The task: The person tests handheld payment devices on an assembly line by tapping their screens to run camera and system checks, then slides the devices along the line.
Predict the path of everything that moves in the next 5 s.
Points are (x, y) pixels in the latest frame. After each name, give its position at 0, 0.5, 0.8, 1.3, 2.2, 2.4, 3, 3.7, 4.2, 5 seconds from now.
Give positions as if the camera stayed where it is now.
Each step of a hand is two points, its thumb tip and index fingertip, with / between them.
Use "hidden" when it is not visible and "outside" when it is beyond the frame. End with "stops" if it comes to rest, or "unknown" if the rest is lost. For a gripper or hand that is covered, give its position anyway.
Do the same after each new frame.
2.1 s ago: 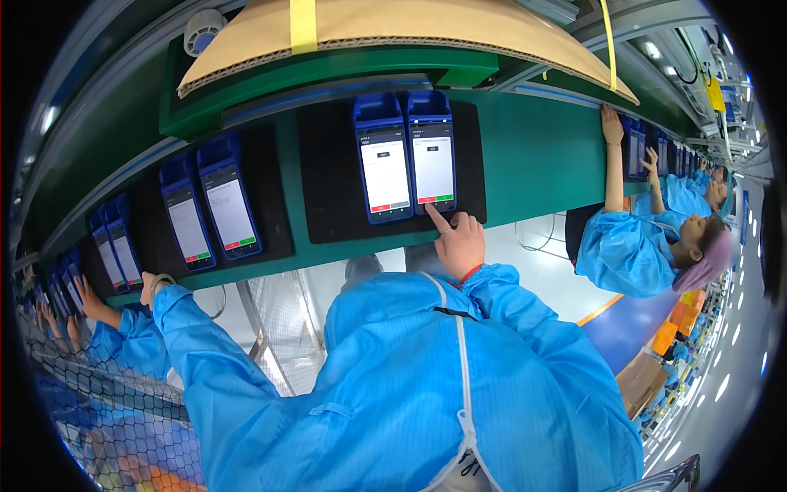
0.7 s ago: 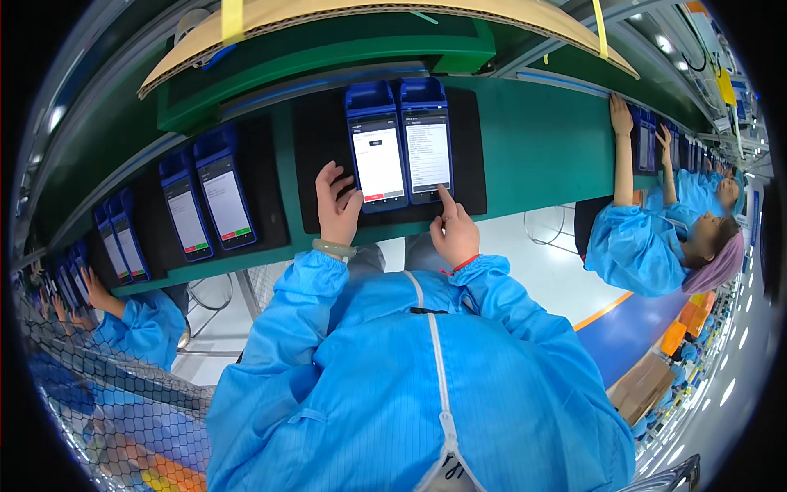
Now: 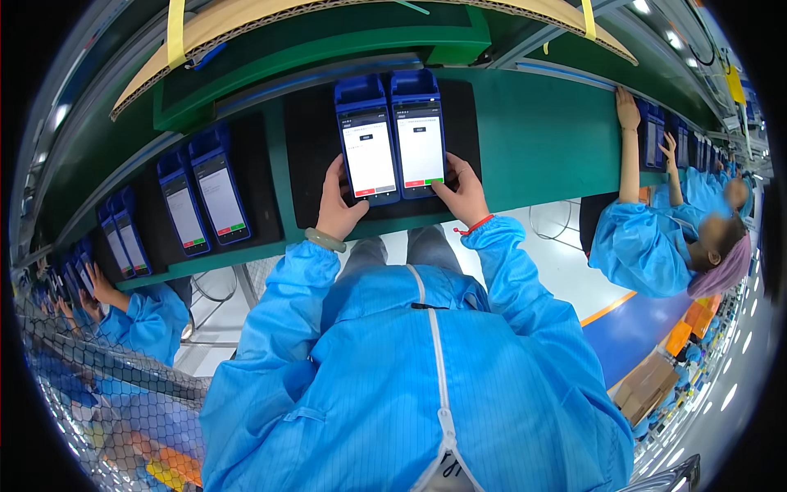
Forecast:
blue payment terminal: (419, 137) (418, 136) (418, 136) (419, 135) (420, 136) (421, 136) (406, 124) stops
blue payment terminal: (182, 205) (182, 205) (182, 205) (182, 205) (182, 205) (182, 205) (182, 205) (182, 205) (212, 201) (232, 196)
blue payment terminal: (219, 188) (219, 188) (219, 188) (219, 188) (219, 188) (219, 188) (219, 188) (219, 188) (243, 188) (296, 173)
black mat: (207, 196) (207, 196) (207, 196) (207, 196) (207, 196) (207, 196) (207, 196) (207, 196) (237, 192) (263, 189)
left hand: (366, 203)/(342, 156) (360, 204)/(340, 156) (360, 204)/(341, 156) (367, 191)/(341, 157) (360, 205)/(344, 156) (364, 204)/(345, 155) (190, 222)/(180, 217) (154, 220)/(159, 237) (202, 203)/(185, 208) (255, 230)/(229, 198)
right hand: (435, 185)/(447, 156) (441, 181)/(444, 162) (439, 181)/(442, 162) (422, 183)/(447, 160) (428, 187)/(446, 159) (419, 189)/(448, 159) (480, 193)/(488, 175) (487, 220)/(494, 202) (381, 236)/(387, 215) (310, 214)/(318, 179)

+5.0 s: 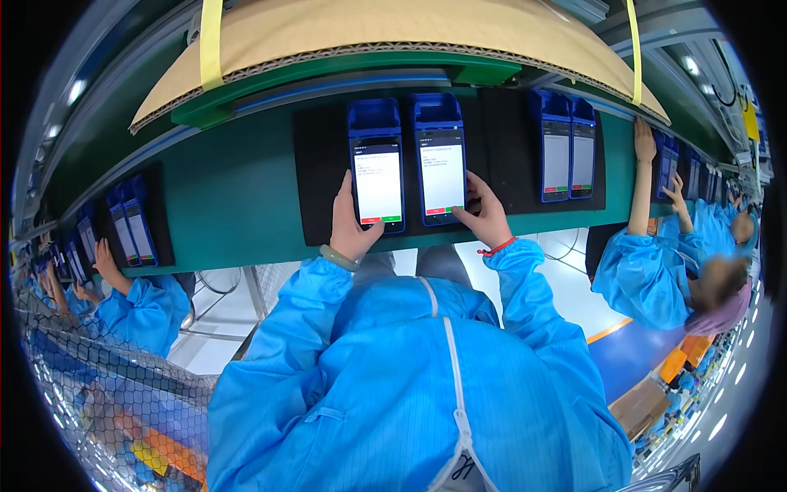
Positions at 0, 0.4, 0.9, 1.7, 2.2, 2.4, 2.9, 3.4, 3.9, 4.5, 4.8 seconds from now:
blue payment terminal: (440, 162) (443, 163) (453, 161) (480, 163) (472, 164) (474, 167) (472, 168) (471, 167) (467, 167) stops
left hand: (378, 220)/(349, 174) (388, 221)/(350, 175) (378, 220)/(364, 177) (182, 246)/(160, 260) (179, 240)/(151, 250) (181, 240)/(154, 250) (180, 241)/(156, 250) (180, 242)/(155, 251) (178, 242)/(159, 251) (176, 242)/(171, 250) (176, 244)/(172, 250)
right hand: (455, 210)/(466, 174) (458, 197)/(469, 169) (476, 162)/(471, 145) (486, 169)/(496, 149) (476, 173)/(494, 150) (478, 174)/(495, 151) (478, 170)/(490, 153) (479, 169)/(488, 151) (476, 169)/(486, 149) (479, 168)/(484, 148) (478, 174)/(478, 153)

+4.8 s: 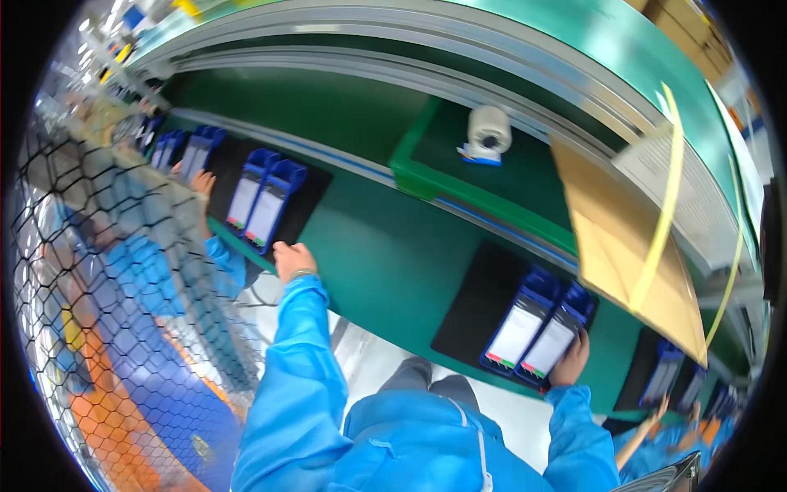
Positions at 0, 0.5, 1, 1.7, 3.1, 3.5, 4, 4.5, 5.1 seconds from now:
left hand: (291, 245)/(283, 247) (471, 323)/(472, 298) (487, 352)/(489, 309) (475, 335)/(481, 308) (295, 232)/(287, 229) (292, 229)/(283, 227) (334, 260)/(317, 243) (327, 270)/(317, 259) (335, 270)/(316, 255)
right hand: (566, 347)/(575, 331) (553, 357)/(564, 346) (530, 367)/(551, 348) (547, 362)/(555, 351) (572, 365)/(581, 358) (573, 365)/(583, 357) (448, 332)/(446, 321) (286, 255)/(271, 241) (258, 240)/(255, 236)

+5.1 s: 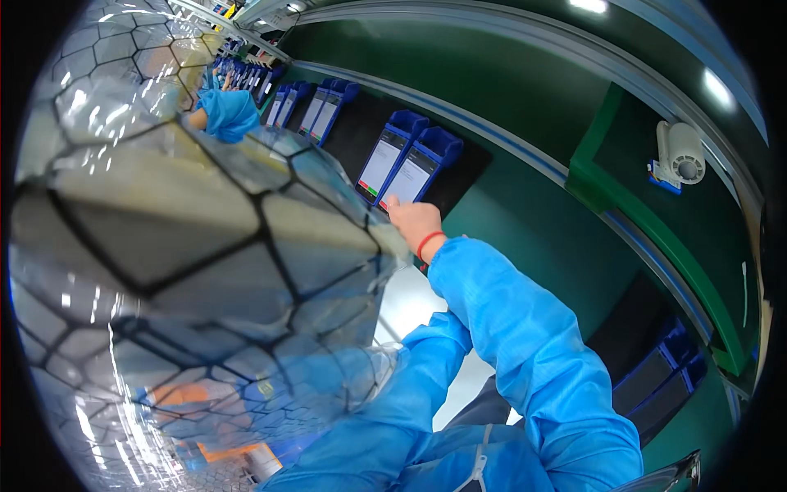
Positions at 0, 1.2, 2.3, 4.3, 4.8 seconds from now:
right hand: (398, 215)/(396, 209) (412, 242)/(403, 226) (399, 186)/(395, 176) (478, 243)/(479, 243) (477, 244)/(477, 244)

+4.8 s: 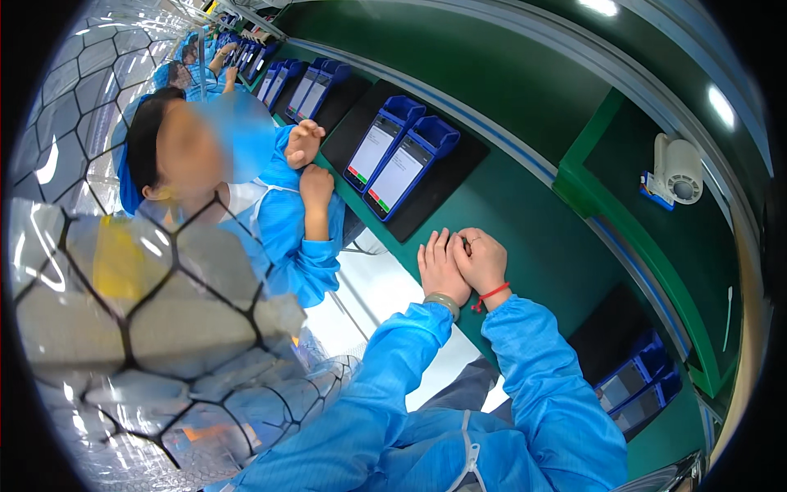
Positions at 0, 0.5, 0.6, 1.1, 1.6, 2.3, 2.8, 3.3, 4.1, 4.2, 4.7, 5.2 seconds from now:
right hand: (460, 239)/(460, 239) (458, 240)/(460, 240) (457, 240)/(459, 241) (438, 231)/(433, 207) (426, 227)/(423, 221) (430, 227)/(423, 222) (431, 225)/(424, 222) (428, 224)/(422, 222) (451, 201)/(457, 187) (444, 203)/(451, 185) (440, 210)/(449, 185) (442, 210)/(449, 185)

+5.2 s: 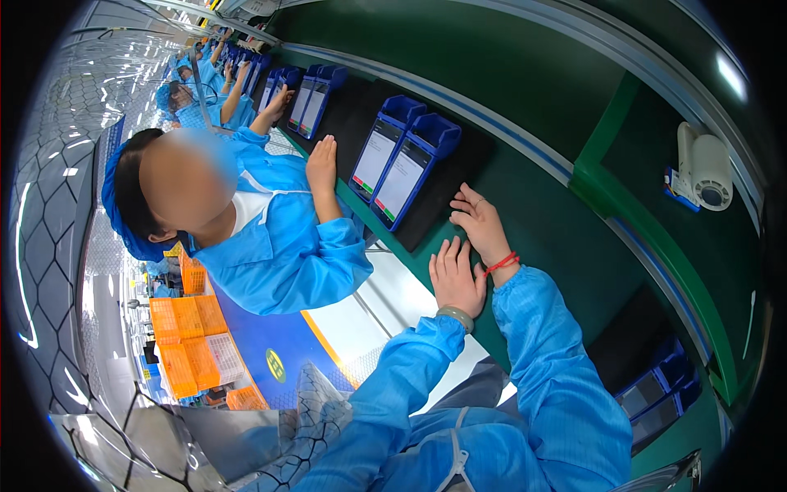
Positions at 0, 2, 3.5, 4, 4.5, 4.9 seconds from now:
right hand: (453, 214)/(460, 186) (455, 215)/(461, 186) (478, 249)/(475, 238) (514, 378)/(516, 359) (518, 377)/(515, 361) (545, 449)/(549, 436)

